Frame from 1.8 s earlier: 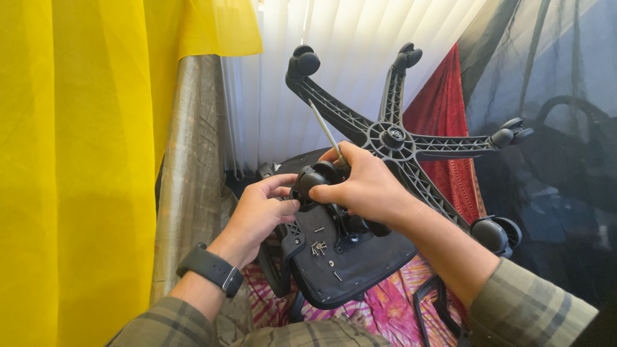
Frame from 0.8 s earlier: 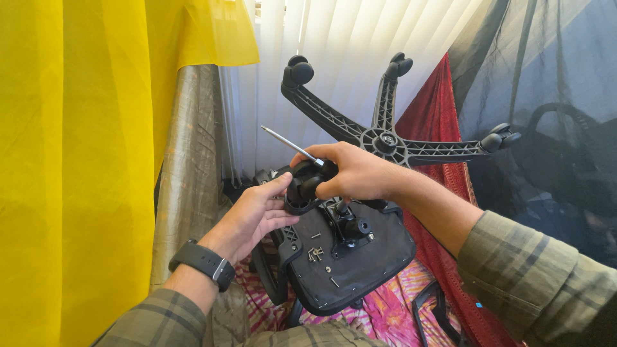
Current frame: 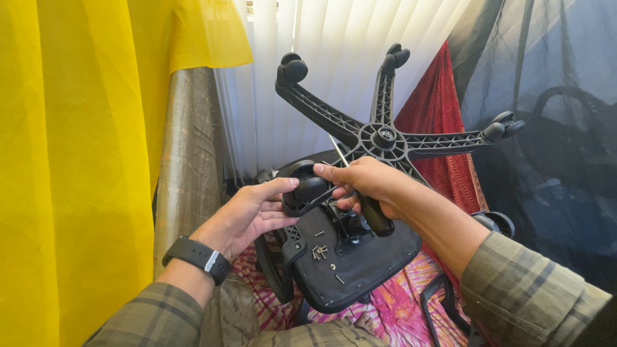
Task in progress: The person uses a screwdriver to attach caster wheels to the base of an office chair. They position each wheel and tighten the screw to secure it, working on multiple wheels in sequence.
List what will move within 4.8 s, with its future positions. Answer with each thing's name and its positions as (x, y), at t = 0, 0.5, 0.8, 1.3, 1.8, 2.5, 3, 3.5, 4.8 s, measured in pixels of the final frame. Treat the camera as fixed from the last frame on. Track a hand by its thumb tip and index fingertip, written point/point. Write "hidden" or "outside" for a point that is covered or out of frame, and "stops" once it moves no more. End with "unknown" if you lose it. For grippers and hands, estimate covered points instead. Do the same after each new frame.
black-handled flathead screwdriver: (356, 183) (335, 207) (333, 207) (330, 213) (328, 211) (324, 210) (347, 188) (339, 179) (358, 161)
black twin-wheel caster: (307, 184) (307, 188) (307, 190) (305, 196) (305, 198) (303, 195) (302, 184) (299, 176) (294, 177)
left hand: (291, 180)/(299, 191) (292, 176)/(301, 191) (292, 177)/(295, 201) (290, 186)/(295, 209) (289, 189)/(295, 206) (288, 183)/(297, 202) (288, 178)/(291, 198) (295, 182)/(300, 167) (309, 201)/(299, 158)
right hand: (319, 167)/(334, 190) (307, 171)/(302, 193) (307, 176)/(300, 195) (305, 180)/(291, 203) (304, 186)/(294, 200) (302, 182)/(294, 202) (330, 159)/(329, 188) (317, 162)/(313, 180) (378, 171)/(365, 153)

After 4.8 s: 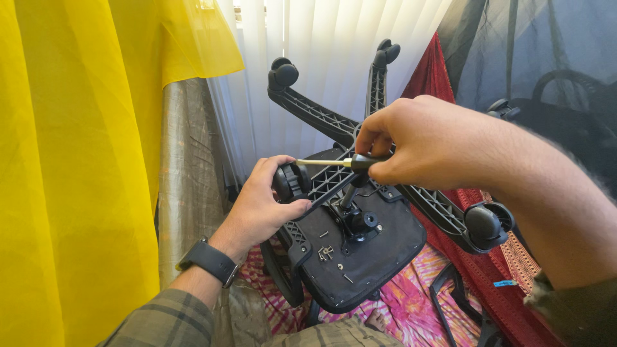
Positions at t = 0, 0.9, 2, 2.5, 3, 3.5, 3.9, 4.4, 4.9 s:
black-handled flathead screwdriver: (355, 163) (322, 192) (316, 219) (319, 219) (320, 223) (326, 224) (333, 224) (331, 230) (320, 234)
black twin-wheel caster: (290, 182) (290, 201) (284, 207) (295, 205) (293, 211) (290, 217) (296, 218) (300, 217) (283, 225)
black five-legged chair base: (374, 137) (374, 138) (368, 143) (371, 131) (365, 138) (361, 137) (367, 141) (380, 143) (374, 148)
left hand: (307, 205)/(293, 162) (276, 204)/(290, 221) (264, 193)/(286, 215) (274, 192)/(296, 226) (272, 200)/(282, 215) (264, 212)/(276, 222) (271, 209)/(284, 220) (300, 176)/(308, 214) (278, 186)/(286, 216)
right hand: (376, 172)/(361, 153) (293, 188)/(302, 202) (290, 190)/(288, 221) (297, 192)/(293, 218) (297, 194)/(289, 213) (296, 201)/(302, 223) (304, 201)/(307, 226) (304, 206)/(301, 234) (295, 215)/(289, 235)

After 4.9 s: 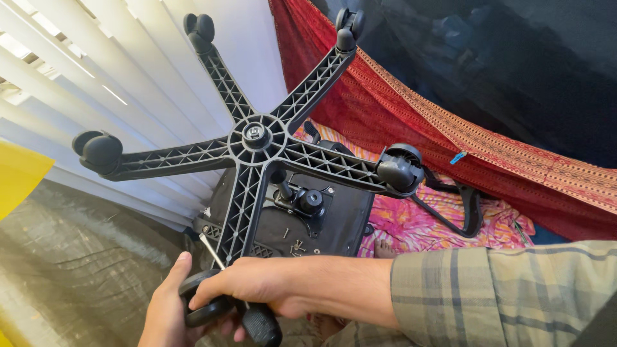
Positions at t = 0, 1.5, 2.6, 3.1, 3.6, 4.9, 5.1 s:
black-handled flathead screwdriver: (238, 291) (238, 281) (223, 283) (227, 285) (232, 279) (250, 243) (239, 238)
black twin-wheel caster: (205, 298) (208, 295) (196, 288) (203, 282) (203, 285) (217, 248) (212, 255)
black five-legged chair base: (256, 138) (240, 147) (209, 165) (207, 170) (208, 170) stops
left hand: (184, 253)/(217, 269) (195, 274)/(214, 276) (153, 276)/(216, 281) (173, 292)/(216, 286) (173, 293)/(212, 282) (206, 285)/(218, 276) (203, 287)/(217, 274)
right hand: (193, 303)/(206, 320) (189, 299)/(206, 308) (172, 286)/(199, 302) (185, 277)/(198, 294) (187, 286)/(208, 300) (229, 226)/(225, 251) (218, 234)/(217, 256)

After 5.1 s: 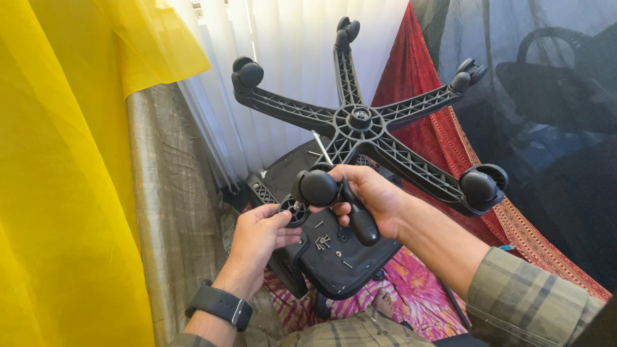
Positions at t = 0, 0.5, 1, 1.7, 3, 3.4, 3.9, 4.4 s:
black-handled flathead screwdriver: (343, 185) (323, 178) (315, 173) (324, 163) (326, 162) (327, 168) (320, 173) (321, 201)
black twin-wheel caster: (316, 187) (296, 194) (298, 198) (306, 167) (307, 162) (304, 181) (300, 193) (299, 198)
black five-legged chair base: (359, 121) (368, 123) (371, 125) (366, 126) stops
left hand: (286, 210)/(294, 210) (267, 186)/(291, 206) (279, 190)/(294, 200) (258, 176)/(278, 189) (265, 177)/(276, 183) (260, 196)/(263, 200) (279, 182)/(286, 199) (278, 189)/(291, 198)
right hand: (331, 174)/(318, 190) (303, 182)/(303, 194) (295, 187)/(300, 192) (322, 152)/(304, 169) (322, 147)/(300, 163) (311, 165)/(306, 180) (300, 180)/(302, 192) (292, 188)/(287, 204)

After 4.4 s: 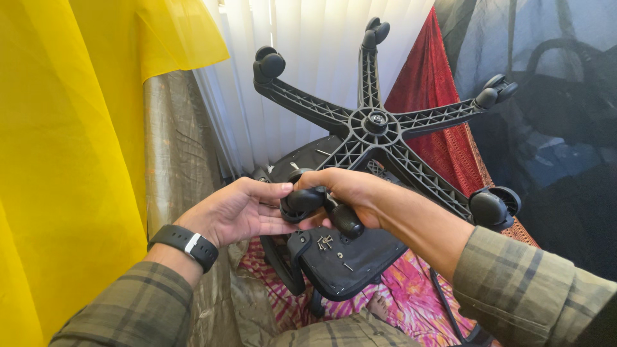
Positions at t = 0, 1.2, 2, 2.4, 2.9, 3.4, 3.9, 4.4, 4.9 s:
black-handled flathead screwdriver: (326, 200) (323, 203) (315, 174) (316, 168) (305, 160) (300, 165) (304, 165) (308, 152) (389, 158)
black twin-wheel caster: (304, 196) (296, 201) (277, 192) (285, 176) (277, 167) (274, 166) (276, 166) (286, 167) (274, 187)
left hand: (285, 185)/(296, 195) (278, 195)/(286, 203) (247, 167)/(266, 190) (220, 187)/(240, 201) (267, 194)/(267, 175) (278, 195)/(272, 177) (277, 196)/(270, 174) (276, 199)/(266, 178) (263, 204)/(266, 178)
right hand: (298, 185)/(292, 200) (291, 195)/(291, 204) (293, 193)/(301, 180) (294, 187)/(297, 176) (283, 178)/(293, 152) (277, 178)/(286, 161) (282, 176)/(286, 148) (284, 172)/(292, 143) (369, 176)/(371, 168)

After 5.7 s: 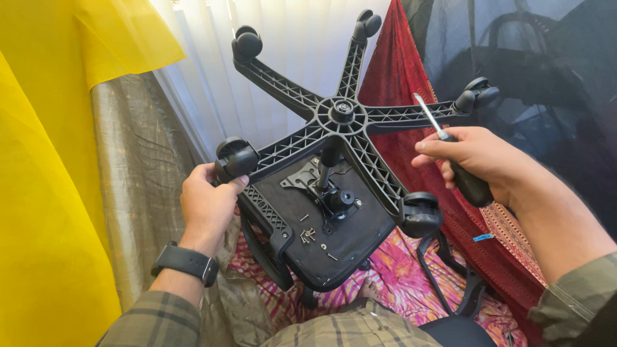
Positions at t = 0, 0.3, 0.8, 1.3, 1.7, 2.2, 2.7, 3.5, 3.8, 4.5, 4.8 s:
black-handled flathead screwdriver: (446, 140) (431, 174) (396, 191) (416, 169) (408, 137) (358, 213) (357, 220) (345, 226) (342, 229) (326, 226) (331, 209)
black twin-wheel caster: (236, 158) (230, 150) (218, 140) (233, 148) (243, 159) (246, 166) (252, 172) stops
left hand: (243, 181)/(228, 172) (244, 173)/(223, 167) (227, 160)/(219, 152) (245, 173)/(223, 161) (262, 188)/(229, 170) (265, 200)/(239, 184) (280, 215)/(273, 220) (285, 260)/(273, 252) (282, 260)/(278, 246) (294, 263)/(284, 255) (286, 234)/(286, 236)
right hand: (424, 147)/(422, 151) (411, 184)/(410, 186) (375, 207)/(379, 197) (400, 193)/(406, 176) (390, 154)/(393, 158) (352, 227)/(355, 228) (358, 234)/(362, 237) (344, 234)/(347, 233) (337, 238)/(347, 239) (332, 237)/(338, 221) (335, 218)/(343, 212)

